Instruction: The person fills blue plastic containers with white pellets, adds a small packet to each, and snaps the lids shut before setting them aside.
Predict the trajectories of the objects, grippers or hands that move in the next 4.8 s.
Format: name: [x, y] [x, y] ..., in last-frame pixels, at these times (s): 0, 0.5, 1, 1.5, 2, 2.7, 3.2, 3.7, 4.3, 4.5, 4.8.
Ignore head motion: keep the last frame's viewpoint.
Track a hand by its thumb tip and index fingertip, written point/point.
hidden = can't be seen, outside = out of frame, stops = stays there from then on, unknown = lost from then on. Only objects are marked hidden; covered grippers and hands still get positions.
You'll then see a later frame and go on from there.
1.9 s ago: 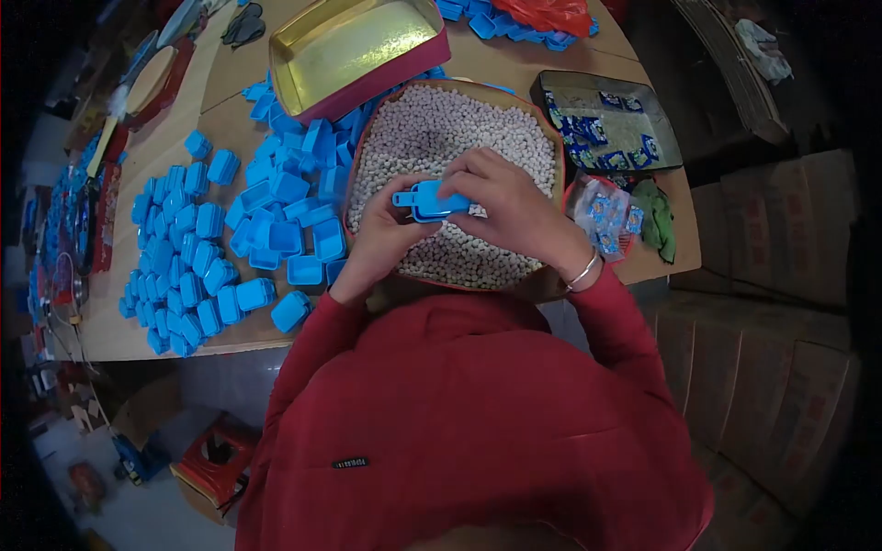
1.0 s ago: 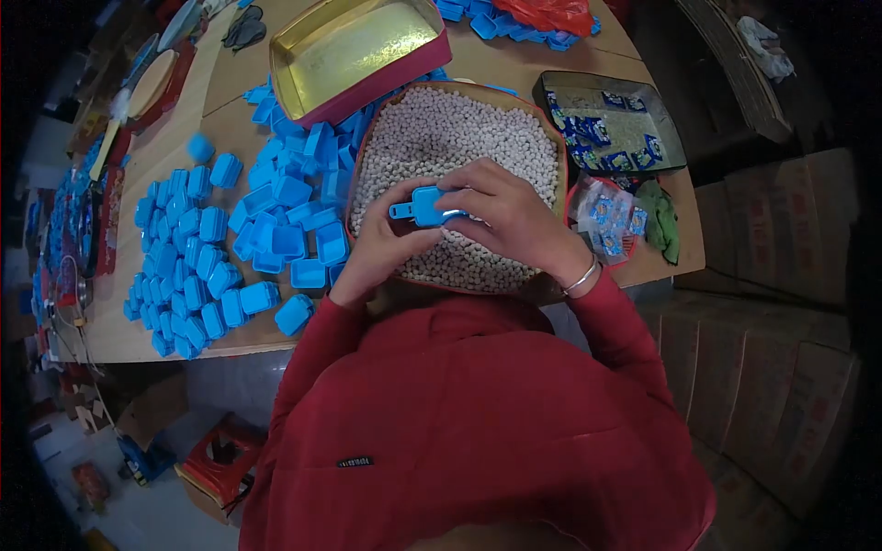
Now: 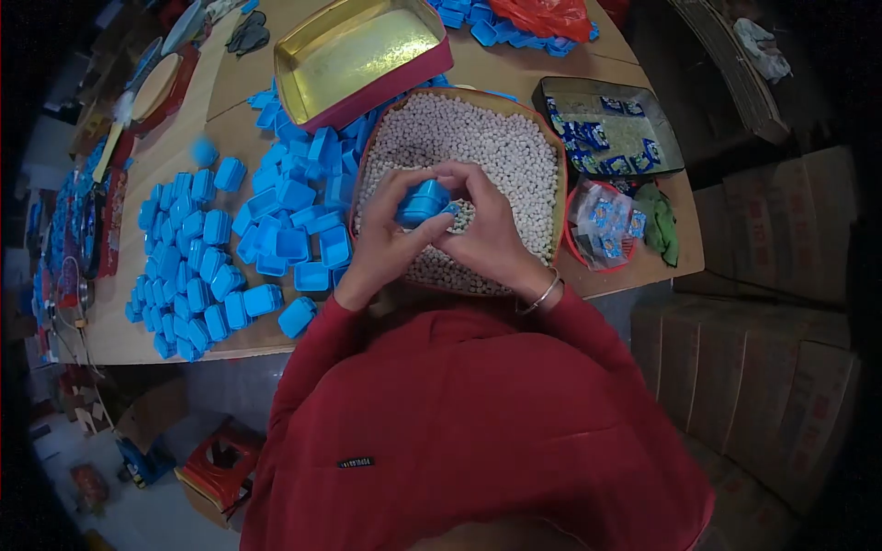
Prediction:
blue plastic container: [423, 208] [416, 203] [403, 215] [393, 234] [405, 256] [224, 319] [210, 314] stops
blue lid with tabs: [423, 198] [417, 196] [402, 204] [392, 226] [403, 249] [222, 317] [198, 319] hidden hidden hidden hidden
blue plastic container: hidden hidden hidden hidden hidden hidden hidden hidden [218, 196] [315, 208] [450, 231]
closed blue container: [263, 300] [263, 300] [263, 300] [263, 300] [263, 300] [263, 300] [238, 296] hidden hidden hidden [238, 295]
left hand: [442, 219]/[432, 178] [436, 207]/[429, 181] [407, 230]/[389, 187] [420, 237]/[380, 181] [430, 261]/[415, 214] [208, 306]/[211, 317] [243, 290]/[230, 280] [238, 212]/[240, 205] [228, 204]/[207, 181] [310, 224]/[301, 181] [444, 249]/[449, 213]
right hand: [428, 226]/[438, 173] [426, 222]/[437, 180] [418, 238]/[423, 186] [431, 226]/[436, 223] [440, 244]/[436, 219] [411, 242]/[403, 225] [404, 243]/[396, 229] [453, 218]/[448, 205] [405, 192]/[397, 166] [473, 227]/[462, 212] [505, 228]/[497, 213]

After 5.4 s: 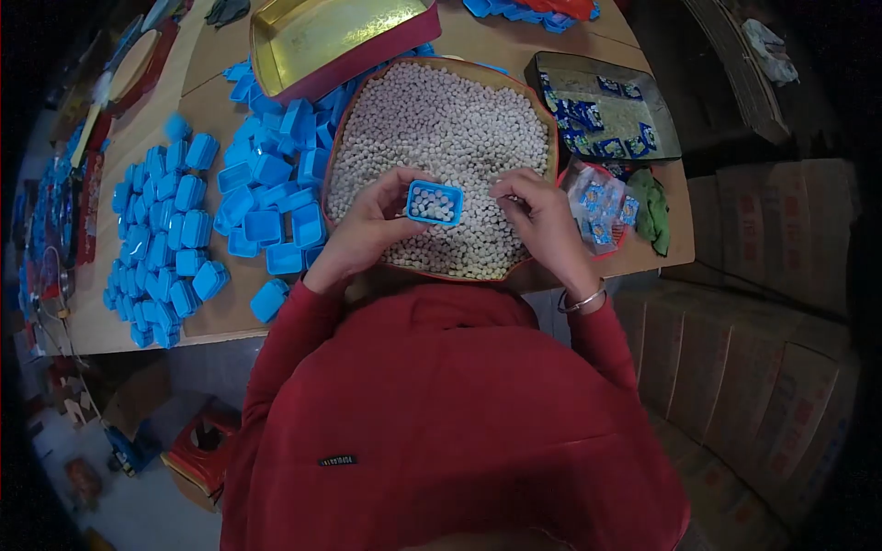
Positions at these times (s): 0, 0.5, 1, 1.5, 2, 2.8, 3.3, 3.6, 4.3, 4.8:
blue plastic container: [434, 204] [441, 209] [421, 199] [414, 184] [430, 194] [431, 204] [428, 205] [426, 214] stops
blue plastic inner tray: hidden hidden hidden hidden [488, 144] [449, 189] [440, 199] [425, 198] [428, 210] [425, 211]
left hand: [427, 229]/[433, 182] [430, 233]/[440, 188] [419, 215]/[426, 176] [397, 191]/[414, 163] [429, 218]/[433, 175] [437, 224]/[439, 187] [432, 225]/[435, 187] [423, 207]/[423, 189] stops
right hand: [504, 206]/[499, 194] [473, 211]/[455, 184] [506, 185]/[499, 168] [468, 21]/[478, 11] [504, 162]/[486, 136] [469, 219]/[453, 170] [464, 220]/[439, 179] [439, 219]/[431, 178] [537, 80]/[549, 85] [601, 80]/[595, 81]

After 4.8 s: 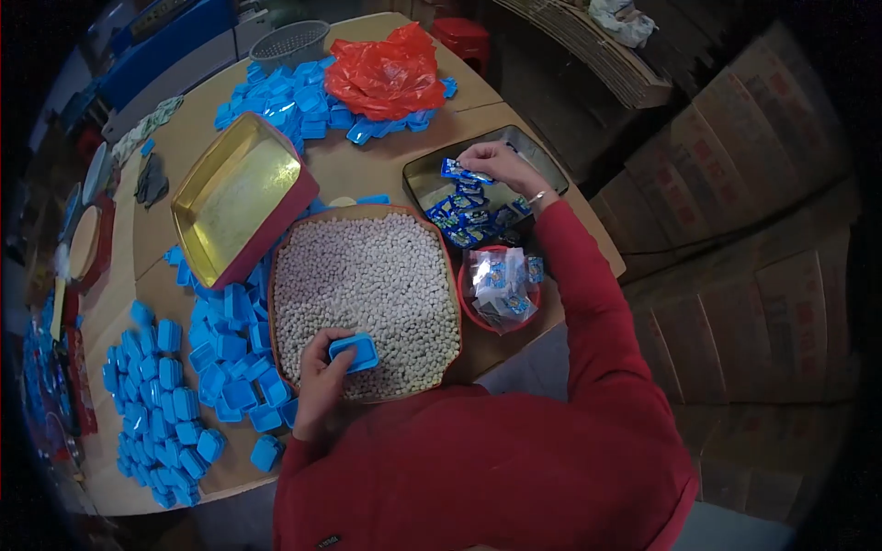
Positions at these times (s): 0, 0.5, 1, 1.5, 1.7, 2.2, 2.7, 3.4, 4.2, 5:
blue plastic container: [354, 357] [344, 345] [327, 346] [328, 340] [325, 341] [331, 343] [340, 341] [352, 338] [347, 346] [342, 350]
blue plastic inner tray: [354, 353] [342, 340] [326, 343] [327, 337] [324, 338] [329, 341] [338, 338] [351, 335] hidden hidden
small dark blue packet: [462, 172] [338, 338] [327, 344] [325, 343] hidden hidden hidden hidden hidden hidden
small dark blue packet: hidden hidden [390, 298] [321, 333] [321, 341] [332, 340] [341, 337] [353, 334] hidden hidden
blue lid with tabs: hidden hidden hidden hidden hidden hidden hidden [322, 290] [338, 348] [338, 342]
left hand: [352, 352]/[350, 338] [320, 331]/[336, 314] [333, 338]/[328, 326] [298, 333]/[322, 312] [294, 334]/[318, 316] [328, 339]/[328, 322] [334, 322]/[342, 307] [318, 333]/[331, 317] [356, 358]/[337, 322] [341, 361]/[333, 331]
right hand: [464, 165]/[461, 167] [337, 334]/[336, 316] [401, 312]/[385, 289] [328, 334]/[326, 318] [334, 346]/[319, 334] [292, 313]/[279, 306] [164, 283]/[165, 268] [316, 291]/[307, 267] [362, 356]/[339, 343] [349, 348]/[339, 318]

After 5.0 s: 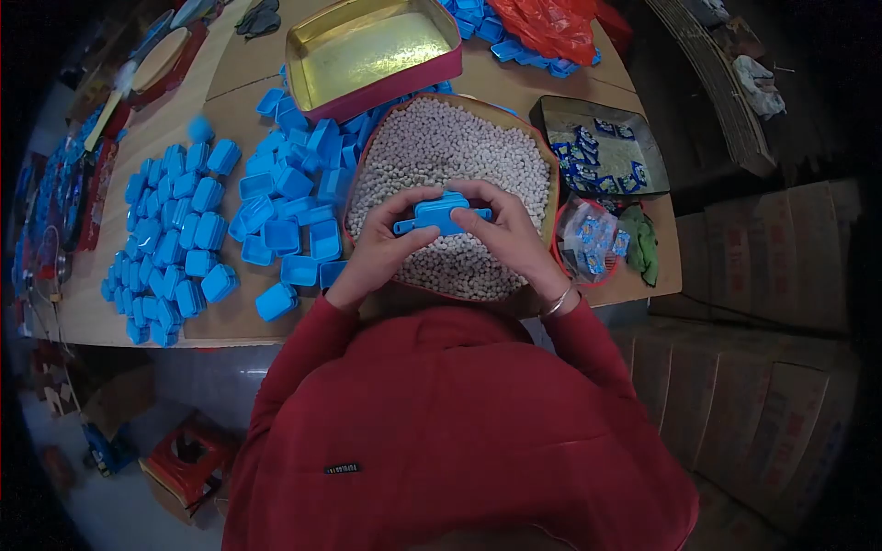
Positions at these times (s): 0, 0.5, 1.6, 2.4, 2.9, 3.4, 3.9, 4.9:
blue plastic container: [441, 220] [435, 215] [396, 218] [379, 243] [251, 254] [176, 316] hidden hidden
blue lid with tabs: [441, 211] [436, 205] [393, 210] [377, 234] [249, 250] [175, 313] hidden hidden
pink tin with gold interior: [372, 52] [372, 52] [372, 52] [372, 52] [372, 52] [339, 22] [227, 62] [227, 67]
closed blue container: [277, 302] [277, 302] [277, 302] [277, 302] [277, 302] [277, 302] [277, 302] [285, 247]
left hand: [436, 230]/[440, 197] [424, 221]/[426, 186] [409, 234]/[388, 189] [414, 235]/[380, 200] [263, 253]/[234, 229] [175, 308]/[166, 307] [199, 287]/[169, 287] [300, 246]/[271, 208]
right hand: [451, 221]/[451, 189] [439, 235]/[457, 183] [424, 238]/[424, 201] [420, 226]/[416, 224] [379, 161]/[369, 109] [357, 56]/[370, 46] [232, 69]/[234, 56] [396, 3]/outside

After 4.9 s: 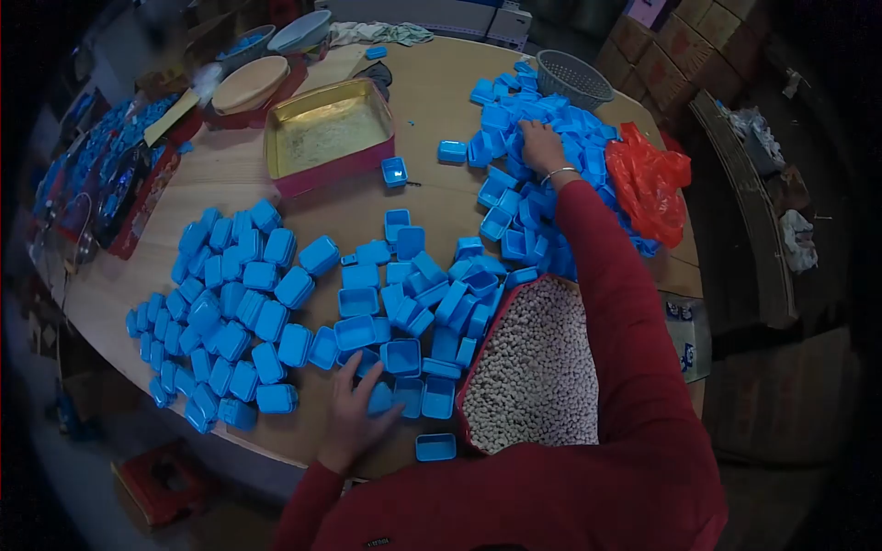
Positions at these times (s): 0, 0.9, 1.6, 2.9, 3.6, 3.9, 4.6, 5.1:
blue plastic container: hidden [518, 268] [512, 271] [548, 435] [549, 434] [548, 433] [538, 430] [547, 425]
left hand: [398, 408]/[377, 366] [383, 401]/[341, 356] [364, 409]/[331, 373] [540, 409]/[556, 415] [544, 415]/[557, 405] [550, 438]/[558, 413] [547, 429]/[548, 415] [553, 431]/[558, 408]
right hand: [525, 139]/[521, 129] [514, 272]/[513, 257] [523, 292]/[518, 256] [586, 437]/[589, 424] [576, 439]/[575, 432] [575, 439]/[575, 433] [599, 371]/[598, 366] [615, 242]/[617, 238]

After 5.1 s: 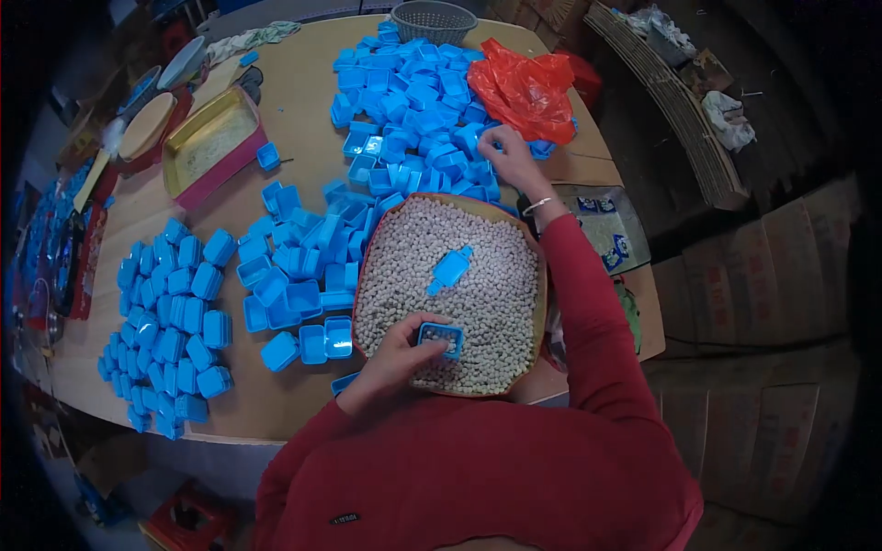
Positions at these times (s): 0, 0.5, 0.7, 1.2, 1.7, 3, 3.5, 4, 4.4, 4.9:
blue lid with tabs: [451, 269] [451, 269] [451, 269] [451, 269] [451, 269] [451, 269] [451, 269] [470, 270] [468, 275] [439, 324]
blue plastic container: [440, 340] [438, 328] [439, 331] [445, 340] [446, 348] [443, 326] [440, 331] [422, 329] [426, 323] [440, 333]
blue plastic inner tray: [488, 142] [460, 306] [458, 329] [447, 336] [447, 343] [443, 323] [440, 327] [422, 325] [426, 320] [440, 330]
small dark blue packet: hidden hidden hidden hidden hidden [537, 238] [440, 327] [420, 324] [429, 320] hidden
left hand: [445, 345]/[449, 321] [443, 347]/[439, 309] [446, 350]/[441, 311] [447, 357]/[445, 315] [436, 356]/[446, 325] [440, 337]/[437, 304] [437, 340]/[435, 305] [430, 325]/[426, 307] [426, 323]/[426, 299] [442, 346]/[435, 304]
right hand: [478, 147]/[482, 144] [468, 332]/[459, 314] [471, 347]/[460, 339] [459, 354]/[453, 344] [480, 334]/[474, 320] [551, 245]/[546, 240] [486, 302]/[477, 288] [474, 287]/[476, 266] [478, 289]/[474, 266] [460, 341]/[446, 320]

